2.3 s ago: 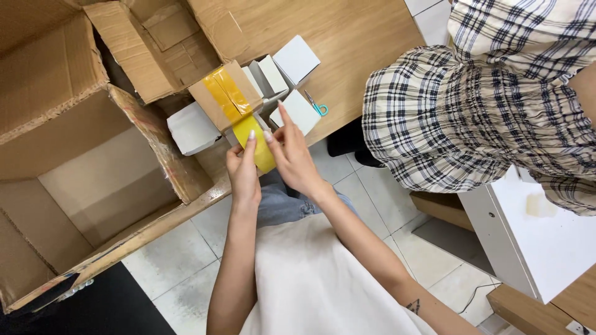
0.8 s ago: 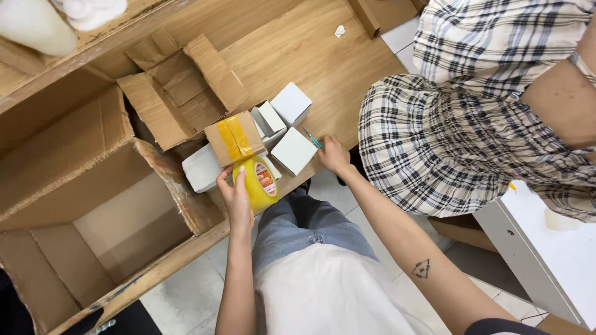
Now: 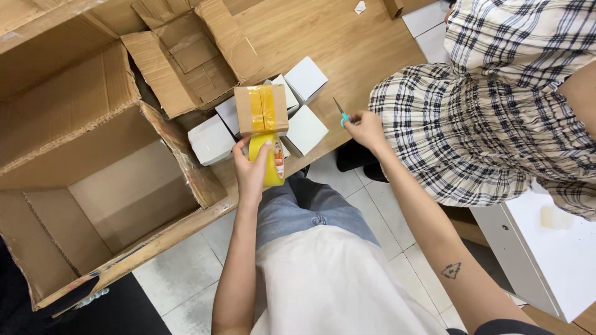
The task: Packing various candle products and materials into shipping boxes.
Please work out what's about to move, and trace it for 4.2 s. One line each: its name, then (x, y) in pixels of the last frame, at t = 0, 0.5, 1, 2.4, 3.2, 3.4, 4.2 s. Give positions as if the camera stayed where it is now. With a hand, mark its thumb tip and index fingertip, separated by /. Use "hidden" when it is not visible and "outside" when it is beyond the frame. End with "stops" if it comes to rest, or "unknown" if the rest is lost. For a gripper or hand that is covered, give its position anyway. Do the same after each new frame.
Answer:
yellow packing tape roll: (267, 160) (254, 158) (253, 156) (250, 163) stops
small cardboard box with yellow tape: (261, 110) (247, 109) stops
small teal-handled scissors: (343, 114) (257, 114) (250, 122) (278, 140) (273, 140) (271, 140) (266, 139)
left hand: (266, 143)/(250, 138) (266, 146)/(239, 137) (266, 148)/(237, 136) (262, 155)/(237, 137) stops
right hand: (344, 123)/(350, 122) (262, 125)/(258, 109) (258, 130)/(252, 107) (285, 146)/(294, 144) (280, 145)/(288, 145) (278, 144)/(288, 143) (275, 142)/(277, 146)

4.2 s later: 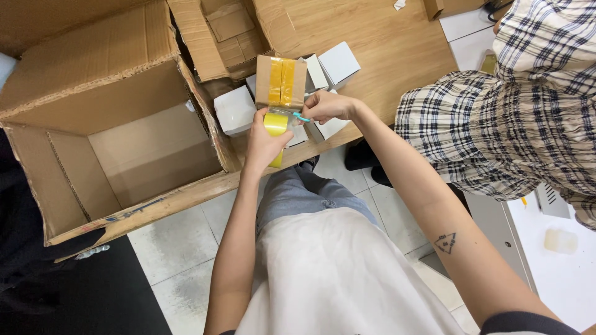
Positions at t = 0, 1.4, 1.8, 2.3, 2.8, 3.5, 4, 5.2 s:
yellow packing tape roll: (276, 137) (269, 141) (265, 147) (278, 178) (298, 188) (309, 184) (318, 184) (280, 136)
small cardboard box with yellow tape: (280, 83) (279, 82) (281, 77) (280, 79) (290, 79) (290, 79) (290, 79) (312, 69)
small teal-handled scissors: (295, 114) (279, 93) (280, 87) (271, 93) (349, 70) (354, 119) (350, 115) (368, 108)
left hand: (289, 132)/(266, 108) (281, 130)/(267, 112) (278, 138)/(268, 121) (289, 172)/(278, 151) (308, 186)/(300, 162) (320, 185)/(309, 159) (328, 188)/(320, 159) (299, 148)/(287, 110)
right hand: (303, 119)/(304, 124) (284, 109)/(288, 79) (283, 104)/(287, 74) (274, 105)/(283, 75) (339, 77)/(358, 72) (354, 127)/(368, 120) (353, 119)/(354, 117) (306, 101)/(317, 41)

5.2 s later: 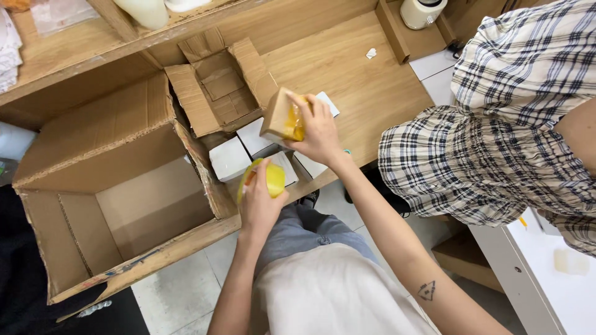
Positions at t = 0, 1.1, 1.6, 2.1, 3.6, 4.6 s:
yellow packing tape roll: (264, 181) (260, 146) stops
small cardboard box with yellow tape: (287, 119) (347, 157) (341, 167) (333, 169) (328, 175) (348, 69)
left hand: (282, 190)/(267, 157) (340, 190)/(295, 140) (323, 178)/(292, 141) (326, 166)/(294, 146) (311, 175)/(309, 165) (306, 182)/(305, 171)
right hand: (286, 146)/(288, 96) (344, 178)/(376, 126) (356, 167)/(357, 135) (342, 166)/(348, 137) (338, 175)/(343, 146) (342, 85)/(371, 66)

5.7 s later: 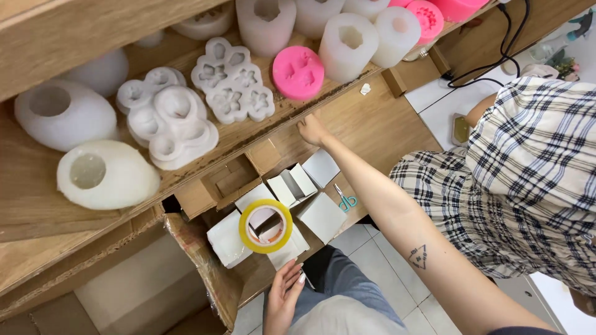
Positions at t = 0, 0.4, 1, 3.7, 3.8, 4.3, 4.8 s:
small cardboard box with yellow tape: (312, 113) (298, 106) (298, 106) (298, 106) (298, 106) (298, 106) hidden
left hand: (301, 280)/(293, 262) (313, 278)/(313, 259) (330, 286)/(329, 268) outside outside outside outside
right hand: (299, 123)/(299, 114) (347, 195)/(362, 172) (408, 306)/(403, 295) outside outside outside outside

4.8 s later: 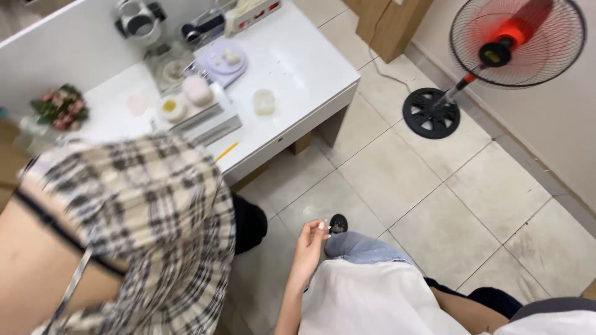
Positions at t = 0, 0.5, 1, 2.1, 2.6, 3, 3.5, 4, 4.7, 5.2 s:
left hand: (321, 226)/(324, 222) (372, 70)/(375, 68) outside outside outside outside outside outside outside outside
right hand: (402, 316)/(402, 308) (430, 147)/(428, 145) outside outside outside outside outside outside outside outside

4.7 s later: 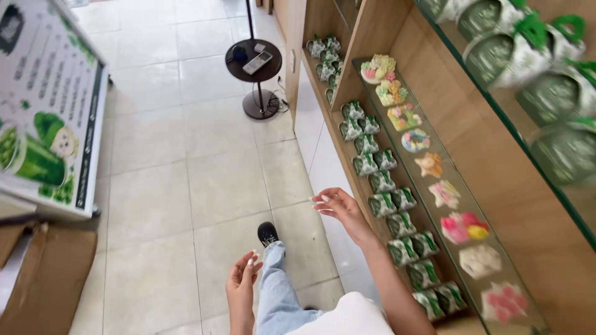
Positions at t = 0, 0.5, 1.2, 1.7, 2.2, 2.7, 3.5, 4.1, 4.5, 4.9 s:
leaf-patterned gift box with green ribbon: (316, 47) (316, 47) (312, 46) (312, 53) (288, 30) (298, 95) outside outside hidden hidden
left hand: (248, 264)/(252, 255) (231, 98)/(235, 98) (259, 39)/(262, 42) (254, 29)/(258, 34) (263, 20)/(276, 14) (285, 63)/(301, 71) outside outside unknown
right hand: (327, 198)/(321, 197) (301, 90)/(297, 92) (314, 32)/(317, 32) (314, 35)/(314, 37) (292, 5)/(294, 7) (286, 43)/(299, 42) outside outside unknown

